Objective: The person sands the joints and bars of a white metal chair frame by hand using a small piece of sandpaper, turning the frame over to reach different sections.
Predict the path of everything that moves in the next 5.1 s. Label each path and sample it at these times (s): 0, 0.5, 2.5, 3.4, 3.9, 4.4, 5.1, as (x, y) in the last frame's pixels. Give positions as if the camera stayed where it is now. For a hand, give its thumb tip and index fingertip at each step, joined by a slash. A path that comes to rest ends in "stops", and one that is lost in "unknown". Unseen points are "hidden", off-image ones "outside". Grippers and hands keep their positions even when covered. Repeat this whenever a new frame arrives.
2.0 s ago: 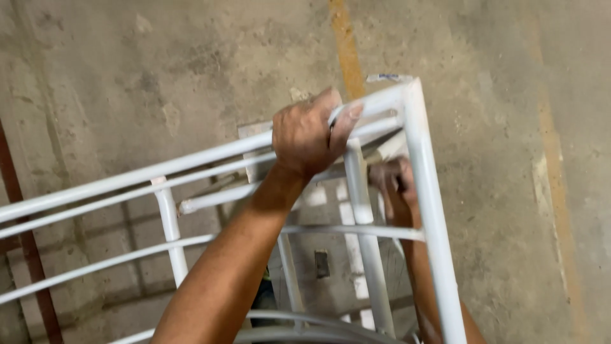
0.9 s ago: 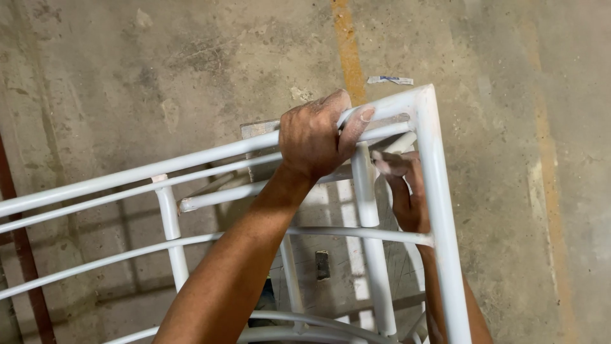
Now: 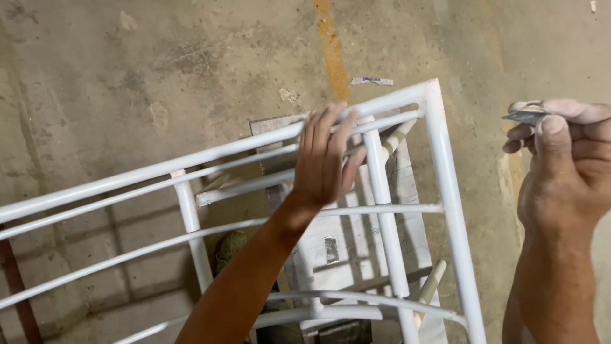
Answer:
white metal chair frame: (315, 212) (296, 214) (328, 216) (325, 207) stops
small folded piece of sandpaper: (525, 115) (443, 119) (369, 154) (377, 150) (381, 148) (385, 145) hidden
left hand: (366, 142)/(356, 123) (363, 177)/(359, 153) (361, 163)/(370, 157) (353, 160)/(366, 160) (363, 163)/(375, 156) (364, 160)/(381, 153) (363, 168)/(383, 145)
right hand: (542, 116)/(543, 114) (459, 114)/(457, 106) (443, 143)/(444, 145) (407, 144)/(409, 133) (414, 138)/(415, 128) (412, 138)/(412, 126) (414, 132)/(414, 120)

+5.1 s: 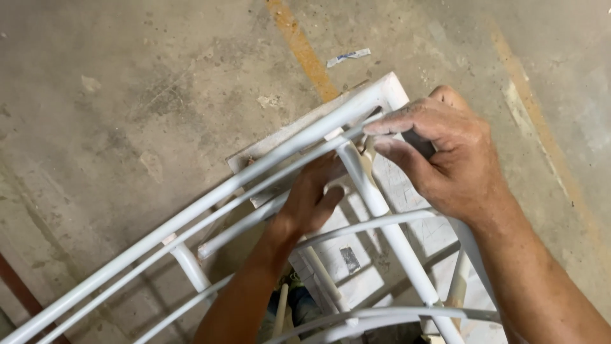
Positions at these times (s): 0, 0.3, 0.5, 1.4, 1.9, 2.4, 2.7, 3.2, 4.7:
white metal chair frame: (310, 240) (310, 240) (311, 239) (322, 238) (326, 233) (308, 248) (319, 243) (338, 245) (324, 242)
small folded piece of sandpaper: hidden hidden hidden hidden hidden hidden (340, 197) (358, 209) (373, 149)
left hand: (343, 182)/(358, 151) (348, 189)/(360, 155) (345, 190)/(363, 150) (345, 173)/(354, 156) (311, 180)/(322, 191) (332, 166)/(338, 175) (330, 197)/(338, 197) (343, 216)/(344, 213) (306, 111)/(309, 134)
right hand: (378, 142)/(374, 130) (374, 143)/(371, 132) (375, 141)/(372, 128) (381, 143)/(378, 137) (377, 147)/(374, 138) (372, 149)/(372, 135) (379, 133)/(377, 123) (476, 190)/(465, 177) (372, 161)/(377, 155)

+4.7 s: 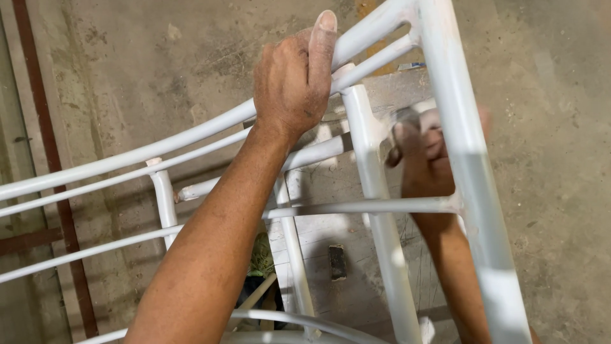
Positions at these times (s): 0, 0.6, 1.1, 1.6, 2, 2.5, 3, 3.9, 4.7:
small folded piece of sandpaper: (405, 119) (386, 128) (384, 137) (384, 131) (383, 137) (381, 138) (381, 143) (393, 121) (391, 124)
left hand: (324, 27)/(328, 76) (323, 23)/(331, 71) (325, 25)/(331, 74) (323, 23)/(330, 71) (328, 21)/(324, 76) (326, 23)/(329, 75) (329, 20)/(326, 77) (328, 27)/(331, 77) (330, 15)/(331, 70)
right hand: (398, 135)/(408, 130) (387, 142)/(398, 131) (388, 135)/(389, 132) (387, 136)/(392, 136) (392, 137)/(393, 153) (389, 144)/(391, 155) (389, 145)/(395, 156) (403, 125)/(393, 138) (395, 135)/(397, 141)

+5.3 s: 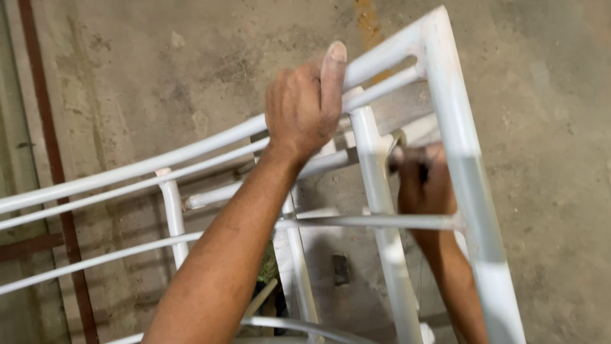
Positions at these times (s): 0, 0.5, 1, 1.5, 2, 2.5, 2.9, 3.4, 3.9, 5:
left hand: (340, 48)/(337, 99) (341, 57)/(341, 100) (339, 50)/(345, 88) (345, 46)/(343, 92) (344, 49)/(346, 94) (342, 49)/(348, 88) (342, 51)/(346, 93) (342, 49)/(345, 95) (345, 60)/(340, 97) (346, 52)/(348, 87)
right hand: (400, 155)/(407, 163) (399, 164)/(408, 176) (395, 128)/(403, 136) (399, 137)/(403, 145) (395, 138)/(400, 147) (406, 144)/(408, 142) (399, 154)/(404, 161) (403, 145)/(408, 152) (405, 138)/(407, 148) (387, 153)/(404, 155)

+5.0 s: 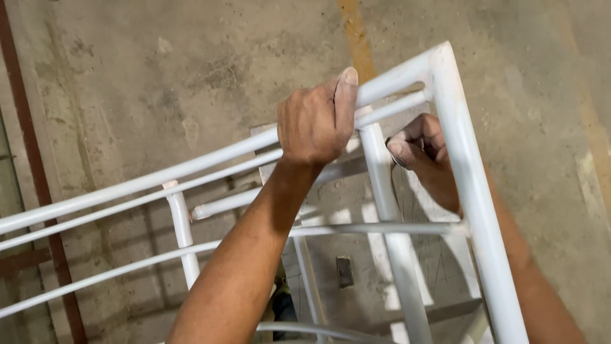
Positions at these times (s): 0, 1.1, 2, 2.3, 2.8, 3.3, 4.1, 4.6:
small folded piece of sandpaper: (391, 149) (388, 130) (392, 149) (391, 145) (398, 136) (402, 131) (397, 147) (391, 157)
right hand: (385, 157)/(401, 158) (395, 136)/(400, 139) (399, 155)/(402, 160) (390, 130)/(411, 146) (390, 130)/(386, 132) (405, 126)/(416, 142) (408, 145)/(410, 152) (401, 156)/(406, 164)

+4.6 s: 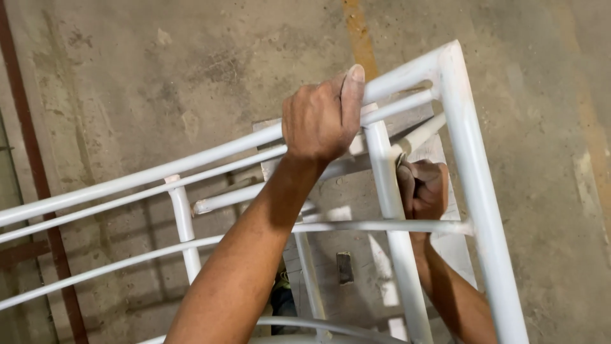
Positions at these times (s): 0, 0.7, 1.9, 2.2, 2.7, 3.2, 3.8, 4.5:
small folded piece of sandpaper: (400, 162) (411, 153) (398, 163) (403, 150) (384, 133) (393, 136) (388, 177) (392, 182)
right hand: (410, 162)/(414, 170) (425, 152)/(423, 158) (404, 157)/(410, 163) (408, 152)/(412, 156) (391, 127)/(392, 118) (399, 127)/(398, 127) (395, 165)/(408, 173) (398, 174)/(406, 182)

